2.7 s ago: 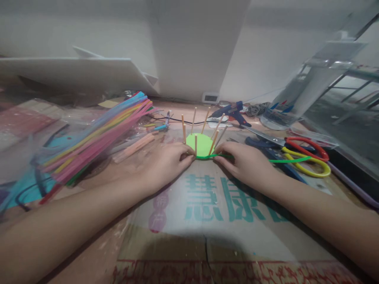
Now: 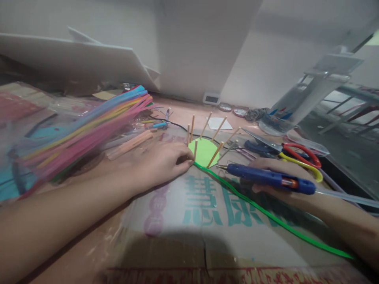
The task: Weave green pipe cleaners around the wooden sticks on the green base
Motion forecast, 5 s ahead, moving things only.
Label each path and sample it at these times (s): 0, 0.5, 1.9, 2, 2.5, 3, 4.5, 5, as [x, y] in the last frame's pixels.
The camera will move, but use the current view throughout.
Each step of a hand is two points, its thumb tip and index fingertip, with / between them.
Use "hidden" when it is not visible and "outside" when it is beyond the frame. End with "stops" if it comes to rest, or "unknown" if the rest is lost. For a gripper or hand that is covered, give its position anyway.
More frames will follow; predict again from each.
blue hot glue gun: [269, 178] [254, 182] [253, 183] [253, 183] [253, 182] [251, 179] [233, 113] [235, 112]
green pipe cleaner: [264, 211] [260, 210] [262, 212] [262, 212] [262, 212] [263, 212] [265, 213] [256, 206]
right hand: [251, 187]/[251, 181] [242, 189]/[244, 181] [239, 191]/[248, 182] [239, 191]/[248, 182] [240, 191]/[247, 182] [239, 187]/[249, 182] [231, 124]/[238, 122] [228, 183]/[234, 171]

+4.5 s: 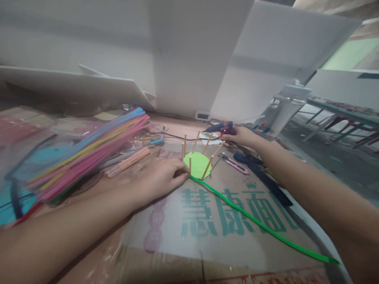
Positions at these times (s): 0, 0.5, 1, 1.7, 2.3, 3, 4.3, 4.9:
green pipe cleaner: [255, 220] [246, 214] [212, 183] [210, 179] [208, 177] stops
left hand: [186, 175]/[188, 176] [185, 175]/[188, 176] [186, 175]/[188, 177] [187, 175]/[188, 176] [187, 175]/[188, 175] [191, 183]/[191, 176] [184, 178]/[177, 176] [188, 174]/[187, 172]
right hand: [221, 138]/[227, 136] [220, 194]/[225, 182] [219, 182]/[217, 185] [215, 177]/[217, 181] [213, 173]/[213, 169] [211, 175]/[210, 172] stops

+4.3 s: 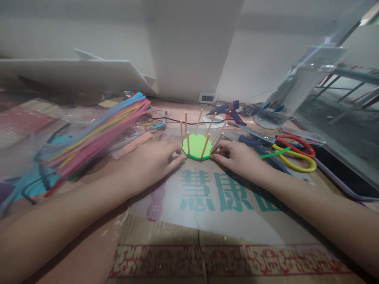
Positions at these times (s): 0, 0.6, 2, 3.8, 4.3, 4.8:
green pipe cleaner: [207, 159] [207, 158] [207, 159] [249, 174] [209, 161] [208, 161]
left hand: [184, 159]/[178, 159] [189, 156]/[188, 155] [195, 160]/[197, 158] stops

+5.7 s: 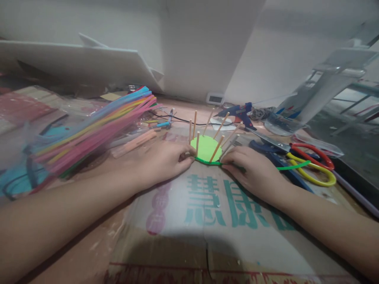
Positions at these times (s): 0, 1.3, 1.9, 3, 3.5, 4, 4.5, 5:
left hand: [190, 158]/[194, 155] [202, 164]/[200, 164] [202, 163]/[198, 166] [203, 163]/[201, 164] [190, 158]/[187, 156] [193, 157]/[195, 155] [200, 168]/[200, 163] [202, 166]/[204, 163]
right hand: [224, 166]/[222, 166] [223, 165]/[223, 166] [223, 164]/[223, 163] [224, 158]/[223, 157] [225, 159]/[225, 159] [225, 156]/[220, 155] [223, 166]/[224, 165] [225, 171]/[224, 169]

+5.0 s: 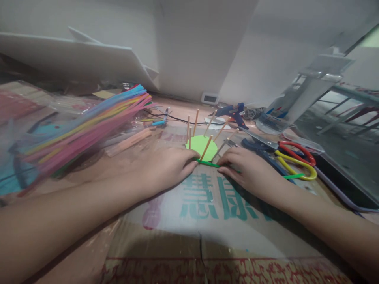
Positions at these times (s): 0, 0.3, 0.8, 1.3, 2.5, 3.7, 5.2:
blue hot glue gun: [233, 111] [233, 111] [233, 111] [233, 111] [233, 111] [233, 111] [283, 158]
green pipe cleaner: [214, 166] [215, 166] [210, 164] [209, 164] [216, 163] [247, 179] [234, 174]
right hand: [219, 168]/[218, 166] [220, 168]/[218, 169] [217, 168]/[214, 167] [218, 169]/[212, 168] [222, 166]/[221, 170] [237, 147]/[240, 153] [264, 172]/[256, 162]

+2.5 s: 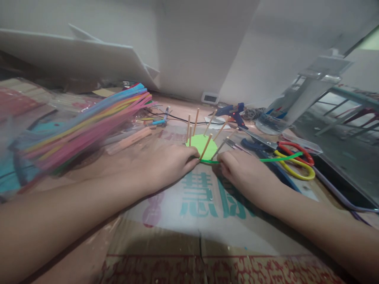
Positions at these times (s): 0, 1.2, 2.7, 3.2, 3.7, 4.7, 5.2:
blue hot glue gun: [233, 111] [233, 111] [283, 157] [255, 168] [251, 168] stops
green pipe cleaner: [216, 163] [246, 178] [234, 173] [227, 170] stops
left hand: [198, 161]/[197, 161] [199, 160]/[198, 162] [190, 158]/[195, 154] [194, 161]/[196, 159] stops
right hand: [222, 166]/[221, 170] [237, 146]/[240, 153] [263, 171]/[256, 162] [242, 177]/[246, 172] [238, 176]/[247, 171] [238, 172]/[249, 173] [238, 173]/[251, 172]

